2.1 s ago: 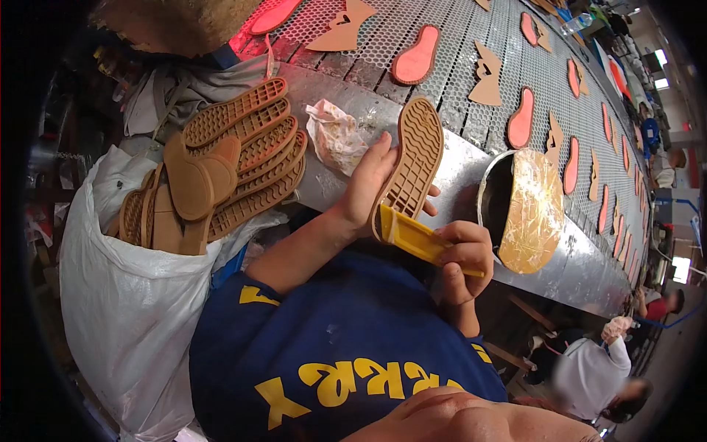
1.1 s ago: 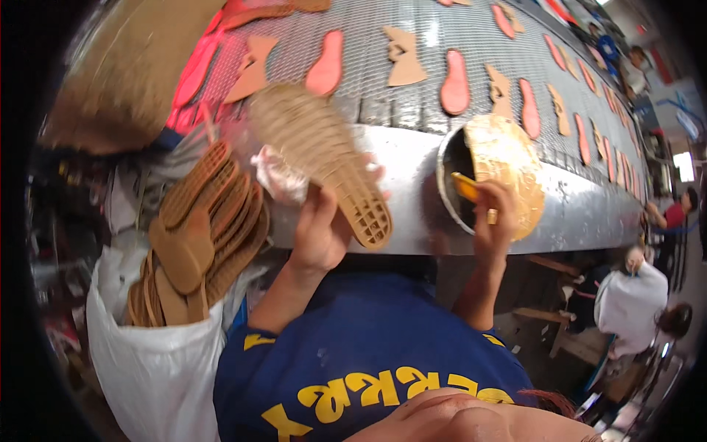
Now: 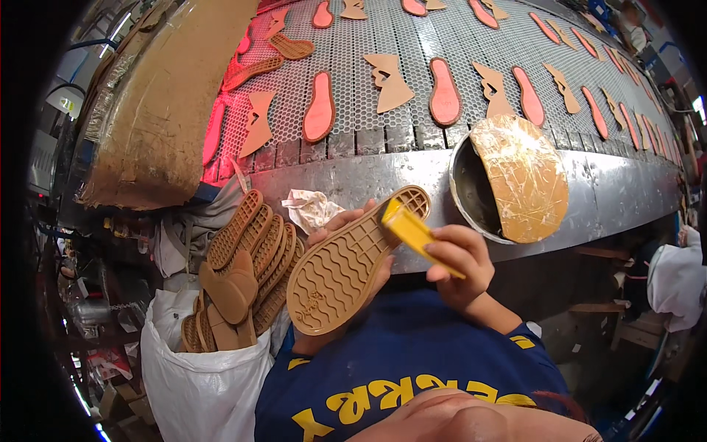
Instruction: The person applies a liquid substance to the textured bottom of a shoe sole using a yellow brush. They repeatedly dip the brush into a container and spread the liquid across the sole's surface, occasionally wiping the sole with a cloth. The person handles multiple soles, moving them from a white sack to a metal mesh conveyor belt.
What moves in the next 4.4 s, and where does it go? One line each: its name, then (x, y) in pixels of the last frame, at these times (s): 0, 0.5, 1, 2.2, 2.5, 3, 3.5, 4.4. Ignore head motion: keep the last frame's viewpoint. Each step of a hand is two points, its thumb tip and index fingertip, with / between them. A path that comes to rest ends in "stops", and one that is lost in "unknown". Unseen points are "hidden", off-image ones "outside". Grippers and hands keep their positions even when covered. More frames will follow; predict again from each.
brown rubber shoe sole: (353, 254) (362, 256) (368, 248) (386, 246) (389, 250) (374, 244) (369, 242) (383, 244)
yellow brush: (418, 235) (465, 219) (502, 228) (365, 288) (343, 300) (512, 196) (496, 198) (337, 298)
left hand: (372, 271)/(366, 218) (407, 269)/(398, 220) (401, 259)/(388, 211) (411, 245)/(393, 203) (420, 260)/(393, 207) (412, 257)/(375, 201) (408, 249)/(370, 198) (390, 257)/(379, 199)
right hand: (418, 273)/(431, 245) (433, 248)/(451, 225) (440, 253)/(462, 233) (390, 318)/(398, 280) (392, 330)/(401, 296) (506, 202)/(507, 192) (510, 197)/(503, 190) (421, 329)/(412, 286)

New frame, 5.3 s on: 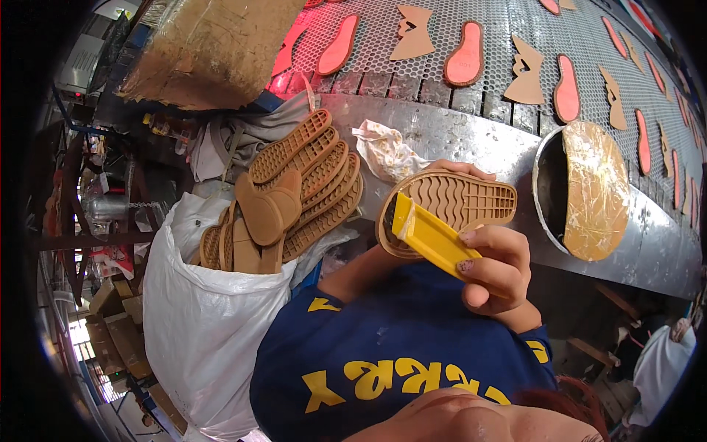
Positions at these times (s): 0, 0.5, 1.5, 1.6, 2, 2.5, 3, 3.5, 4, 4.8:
brown rubber shoe sole: (447, 207) (443, 210) (371, 164) (334, 170) (303, 182) (359, 202) (400, 231) (416, 233) (445, 221) (457, 210)
yellow brush: (435, 240) (429, 250) (531, 189) (511, 176) (469, 193) stops
crumpled white cloth: (388, 151) (388, 151) (388, 151) (388, 151) (388, 151) (481, 174) (506, 174) (498, 176) (513, 174) (531, 193)
left hand: (435, 187)/(460, 165) (460, 228)/(464, 171) (366, 177)/(389, 140) (306, 166)/(346, 127) (264, 178)/(315, 130) (315, 193)/(400, 185) (370, 218)/(455, 240) (394, 226)/(473, 247) (431, 207)/(484, 228) (441, 199)/(492, 212)
right hand: (457, 308)/(464, 262) (465, 332)/(471, 285) (525, 217)/(533, 203) (496, 206)/(504, 191) (420, 184)/(424, 159) (468, 178)/(472, 175) (493, 176)/(493, 156) (489, 177)/(491, 159) (495, 174)/(506, 158) (546, 169)/(528, 160)

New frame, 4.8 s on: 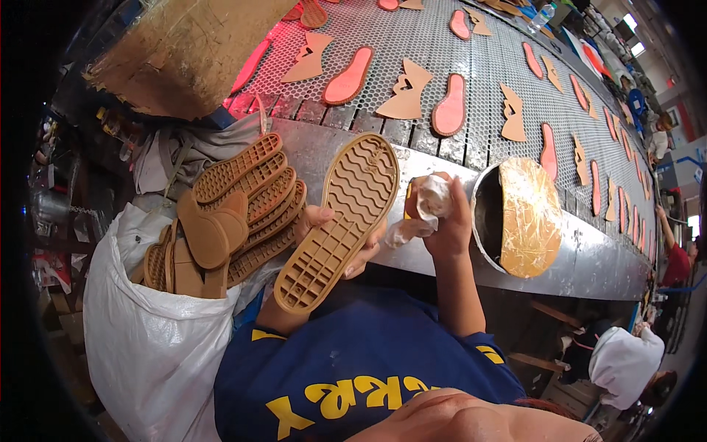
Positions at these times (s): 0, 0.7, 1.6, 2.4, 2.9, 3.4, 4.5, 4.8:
brown rubber shoe sole: (341, 221) (360, 232) (385, 244) (351, 215) (398, 210) (427, 215) (450, 231) (453, 237)
yellow brush: (410, 197) (410, 197) (410, 197) (435, 205) (446, 209) (544, 241) (516, 214) (522, 219)
crumpled white cloth: (425, 207) (415, 186) (459, 205) (394, 186) stops
left hand: (325, 210)/(379, 224) (344, 228)/(403, 227) (371, 249)/(425, 244) (324, 206)/(380, 178) (369, 207)/(422, 186) (417, 211)/(440, 176) (436, 210)/(472, 213) (439, 213)/(476, 217)
right hand: (443, 183)/(426, 176) (416, 195)/(420, 186) (438, 189)/(444, 190) (430, 207)/(446, 187) (446, 226)/(459, 212) (541, 241)/(545, 239) (522, 223)/(533, 214) (522, 226)/(532, 216)

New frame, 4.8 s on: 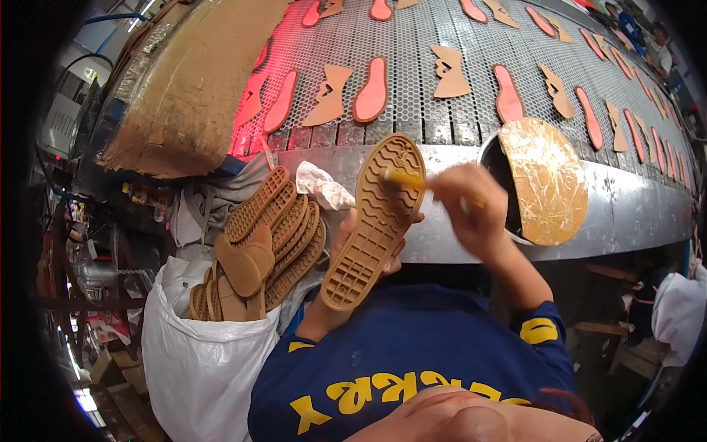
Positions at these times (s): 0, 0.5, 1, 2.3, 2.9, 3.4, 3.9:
brown rubber shoe sole: (377, 221) (366, 221) (362, 214) (352, 214) (364, 97) (280, 69) (280, 69)
yellow brush: (422, 183) (390, 227) (348, 292) (369, 239) (508, 194) (528, 203) (531, 189)
left hand: (346, 203)/(399, 196) (338, 201)/(391, 188) (343, 192)/(389, 181) (336, 204)/(386, 186) (337, 87)/(371, 76) (318, 180)/(284, 158) (289, 185)/(270, 163)
right hand: (436, 190)/(430, 177) (414, 242)/(404, 238) (382, 279)/(367, 279) (400, 251)/(389, 245) (530, 205)/(527, 190) (551, 209)/(549, 198) (548, 195)/(548, 184)

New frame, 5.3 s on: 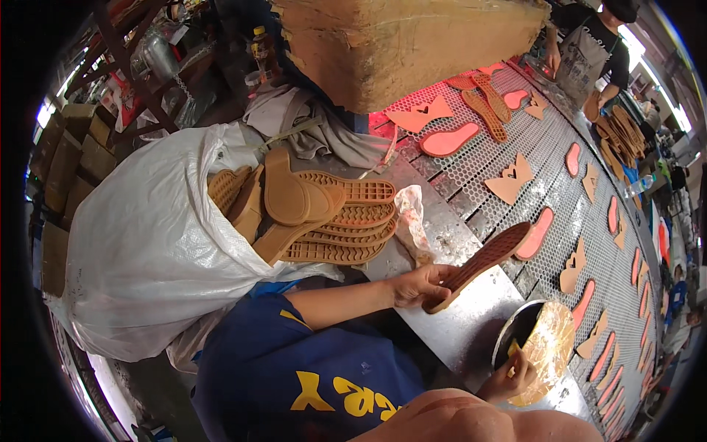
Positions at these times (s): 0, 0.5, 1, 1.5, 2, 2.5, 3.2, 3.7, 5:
brown rubber shoe sole: (477, 266) (465, 270) (466, 300) (456, 305) (456, 287) stops
left hand: (449, 296)/(465, 273) (441, 296)/(469, 288) (451, 297)/(472, 310) (437, 296)/(457, 316) (436, 273)/(460, 291) (440, 275)/(462, 295) stops
right hand: (517, 356)/(520, 351) (515, 355)/(518, 350) (511, 352)/(514, 347) (507, 353)/(511, 348) (509, 355)/(513, 352) (505, 351)/(510, 350) (504, 347)/(508, 348) (504, 357)/(511, 354) (518, 360)/(523, 353)

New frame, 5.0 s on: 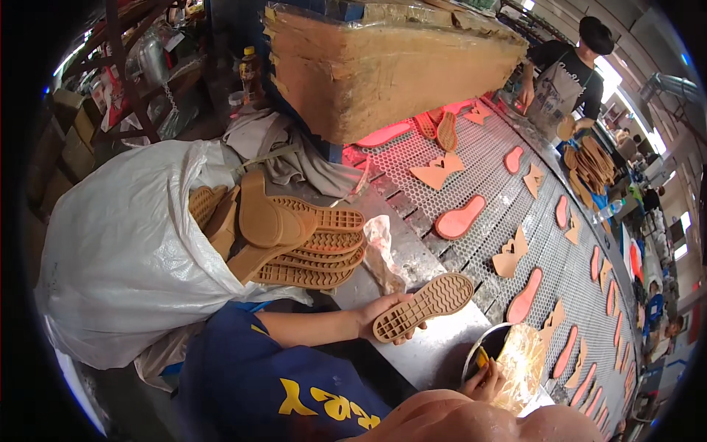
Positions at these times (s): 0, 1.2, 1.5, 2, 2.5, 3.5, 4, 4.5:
yellow brush: (484, 361) (486, 366) (487, 368) (491, 372) (490, 371) (486, 375) (503, 379) (477, 353)
brown rubber shoe sole: (424, 306) (426, 311) (426, 312) (430, 318) (433, 321) (428, 318) (417, 327) (416, 328)
right hand: (488, 368)/(492, 362) (496, 376)/(497, 369) (496, 376)/(496, 370) (504, 382)/(506, 372) (502, 380)/(503, 370) (494, 381)/(497, 374) (505, 391)/(511, 385) (464, 378)/(480, 371)

